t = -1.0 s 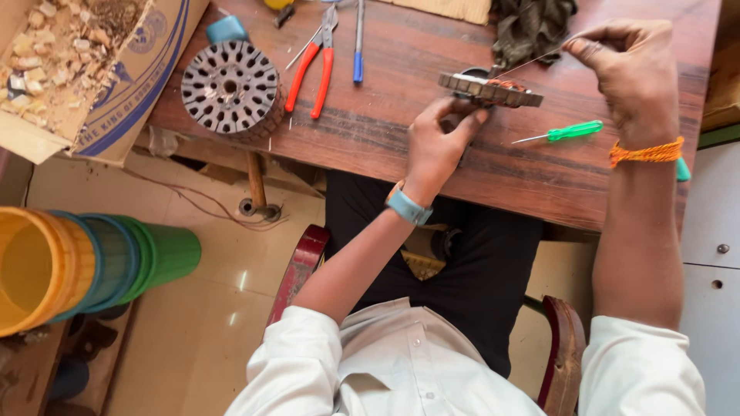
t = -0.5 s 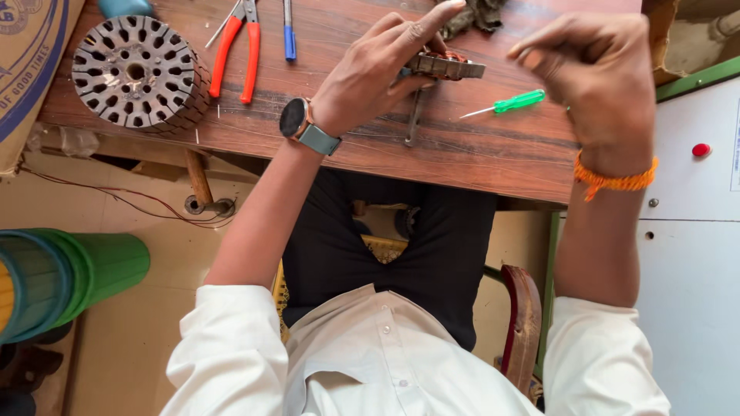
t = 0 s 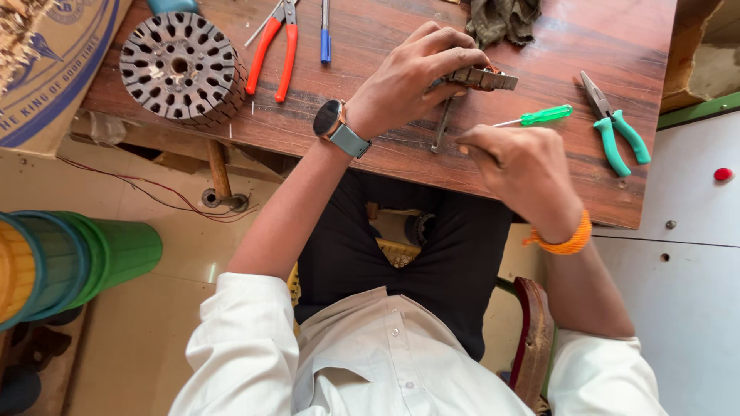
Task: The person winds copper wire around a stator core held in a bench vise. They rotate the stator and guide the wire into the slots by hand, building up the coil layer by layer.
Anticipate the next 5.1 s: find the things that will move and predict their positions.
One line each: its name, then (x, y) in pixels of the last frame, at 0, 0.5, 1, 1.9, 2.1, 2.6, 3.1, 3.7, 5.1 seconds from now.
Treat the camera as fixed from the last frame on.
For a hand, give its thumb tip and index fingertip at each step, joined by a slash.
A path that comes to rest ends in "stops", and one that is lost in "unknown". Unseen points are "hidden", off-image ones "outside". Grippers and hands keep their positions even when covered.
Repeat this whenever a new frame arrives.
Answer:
slotted metal stator core with copper coil: (472, 76) (465, 69) (462, 65) (470, 78) (466, 77) (471, 78) (462, 71) (459, 68) (471, 73)
thin copper wire: (497, 90) (472, 108) (474, 42) (507, 37) (501, 59) (485, 89) (472, 114) (466, 52) hidden
left hand: (457, 91)/(488, 59) (456, 113)/(456, 101) (455, 87)/(456, 80) (460, 90)/(488, 30) (456, 87)/(489, 29) (450, 89)/(482, 66) (449, 109)/(453, 99) (444, 84)/(451, 83) (473, 80)/(505, 13)
right hand: (470, 146)/(465, 141) (489, 114)/(486, 108) (479, 26)/(471, 22) (535, 26)/(537, 16) (522, 54)/(522, 52) (458, 122)/(457, 120) (487, 117)/(494, 117) (476, 36)/(470, 34) unknown

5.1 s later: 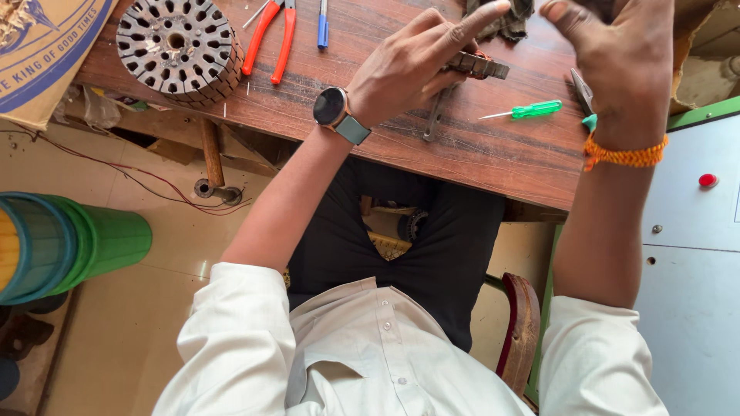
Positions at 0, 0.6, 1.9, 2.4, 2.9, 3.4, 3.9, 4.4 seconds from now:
left hand: (466, 73)/(498, 2) (470, 76)/(492, 36) (443, 91)/(443, 88) (461, 74)/(459, 72) (459, 76)/(471, 41) (462, 75)/(483, 40) (440, 105)/(446, 95) (454, 88)/(453, 81)

